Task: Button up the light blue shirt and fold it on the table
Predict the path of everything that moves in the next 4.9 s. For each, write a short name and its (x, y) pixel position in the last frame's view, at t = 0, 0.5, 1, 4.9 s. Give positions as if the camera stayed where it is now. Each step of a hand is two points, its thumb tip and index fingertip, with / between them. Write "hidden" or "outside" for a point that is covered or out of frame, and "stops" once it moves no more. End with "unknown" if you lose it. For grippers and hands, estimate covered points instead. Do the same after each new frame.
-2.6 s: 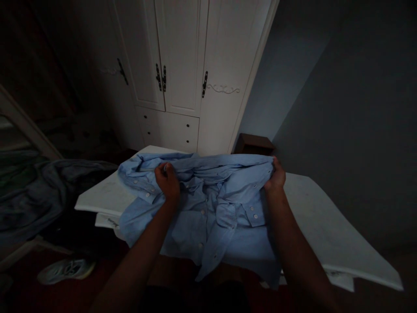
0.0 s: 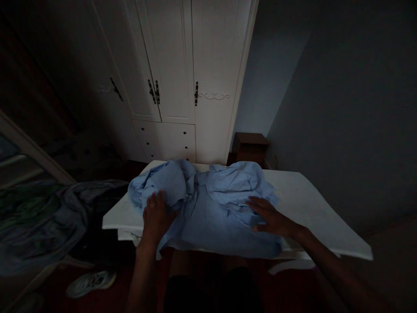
light blue shirt: (205, 207) (201, 209) (199, 210) (170, 201)
left hand: (175, 211)/(161, 192) (159, 209)/(162, 211) (176, 222)/(173, 208) (175, 192)/(168, 177)
right hand: (253, 225)/(246, 204) (258, 198)/(254, 194) (236, 220)/(233, 204) (202, 187)/(203, 179)

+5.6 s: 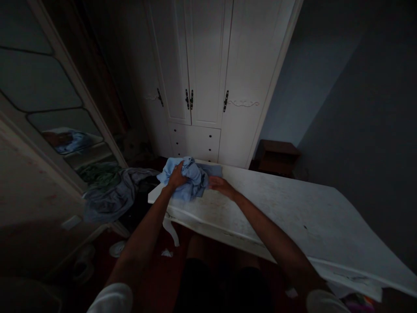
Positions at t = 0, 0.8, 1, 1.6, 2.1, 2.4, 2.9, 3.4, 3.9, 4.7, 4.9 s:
left hand: (187, 178)/(184, 161) (207, 167)/(201, 157) (239, 192)/(240, 198) (243, 203)/(241, 208) (239, 202)/(239, 202) (239, 204)/(241, 205) (240, 204)/(242, 206) (239, 206)/(243, 207) (238, 205)/(240, 207) (184, 193)/(178, 185) (182, 196)/(185, 188)
right hand: (209, 188)/(207, 179) (308, 201)/(302, 202) (325, 210)/(325, 222) (319, 218)/(326, 239) (317, 217)/(320, 237) stops

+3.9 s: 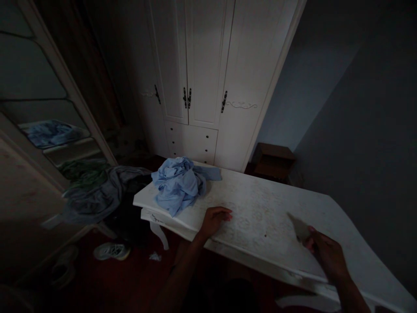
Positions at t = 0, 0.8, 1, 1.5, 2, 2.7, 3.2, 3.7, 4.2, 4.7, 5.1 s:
light blue shirt: (179, 183) (181, 182) (177, 184) (182, 198) (185, 199) (184, 201) (186, 205) (180, 207) (183, 206) (221, 197) (236, 151)
left hand: (227, 212)/(231, 213) (171, 196)/(166, 187) (168, 199)/(173, 191) (158, 194)/(156, 188) (164, 181)/(166, 181) (142, 175)/(150, 178) (159, 184)/(161, 181) unknown
right hand: (307, 228)/(309, 247) (202, 191)/(202, 187) (177, 191)/(182, 173) (184, 188)/(190, 194) (190, 189)/(186, 176) (203, 185)/(201, 182) (203, 194)/(198, 180) (203, 205)/(195, 189) (222, 186)/(221, 186) (328, 118)/(327, 119) outside

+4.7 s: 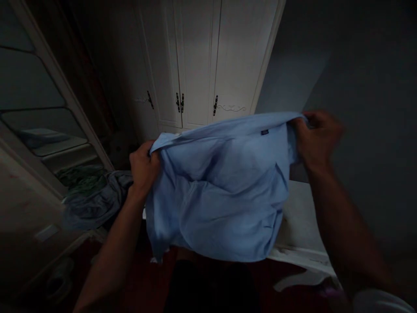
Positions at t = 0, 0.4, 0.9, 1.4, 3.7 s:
light blue shirt: (218, 187) (231, 147) (213, 200) (219, 206) (234, 208)
left hand: (154, 150)/(160, 143) (154, 72)/(150, 59) (174, 149)/(172, 146) (201, 174)/(200, 162) (190, 184)/(185, 177)
right hand: (294, 117)/(295, 117) (336, 50)/(350, 62) (236, 151)/(239, 145) (254, 204)/(252, 202) (278, 197)/(277, 194)

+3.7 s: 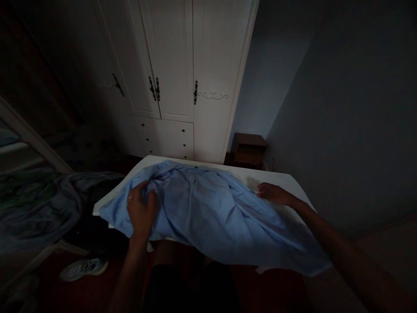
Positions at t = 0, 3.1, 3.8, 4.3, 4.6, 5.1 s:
light blue shirt: (208, 211) (202, 211) (205, 210) (183, 214) stops
right hand: (257, 193)/(255, 190) (251, 184)/(257, 188) (254, 179)/(249, 184) (190, 222)/(184, 209) (225, 192)/(221, 187) (215, 195)/(216, 185)

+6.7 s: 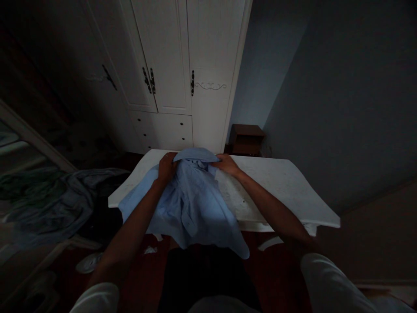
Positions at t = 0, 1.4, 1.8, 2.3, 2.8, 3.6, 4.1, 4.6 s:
light blue shirt: (188, 198) (208, 200) (207, 196) (205, 201) (205, 203) (211, 207) (223, 204) (222, 205)
left hand: (177, 160)/(181, 155) (168, 166)/(161, 159) (156, 161)/(154, 167) (157, 155)/(159, 158) (148, 186)/(145, 185) (160, 197)/(159, 188) (189, 190)/(188, 186) (191, 193)/(187, 190)
right hand: (210, 164)/(213, 166) (222, 176)/(222, 167) (222, 155)/(220, 152) (178, 180)/(175, 175) (185, 178)/(177, 173) (191, 178)/(191, 174) (183, 184)/(186, 178) (202, 174)/(202, 172)

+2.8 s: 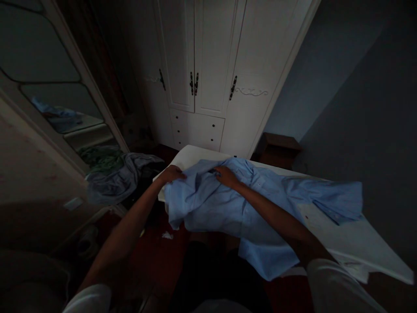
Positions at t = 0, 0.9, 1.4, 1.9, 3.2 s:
light blue shirt: (235, 205) (243, 210) (258, 210) (255, 211) (254, 202)
left hand: (186, 176)/(183, 175) (197, 188)/(196, 180) (226, 188)/(223, 184) (224, 191)/(219, 188) (208, 147)/(205, 142)
right hand: (217, 176)/(210, 170) (226, 178)/(225, 174) (219, 181)/(221, 176) (239, 176)/(238, 174) (256, 197)/(248, 178)

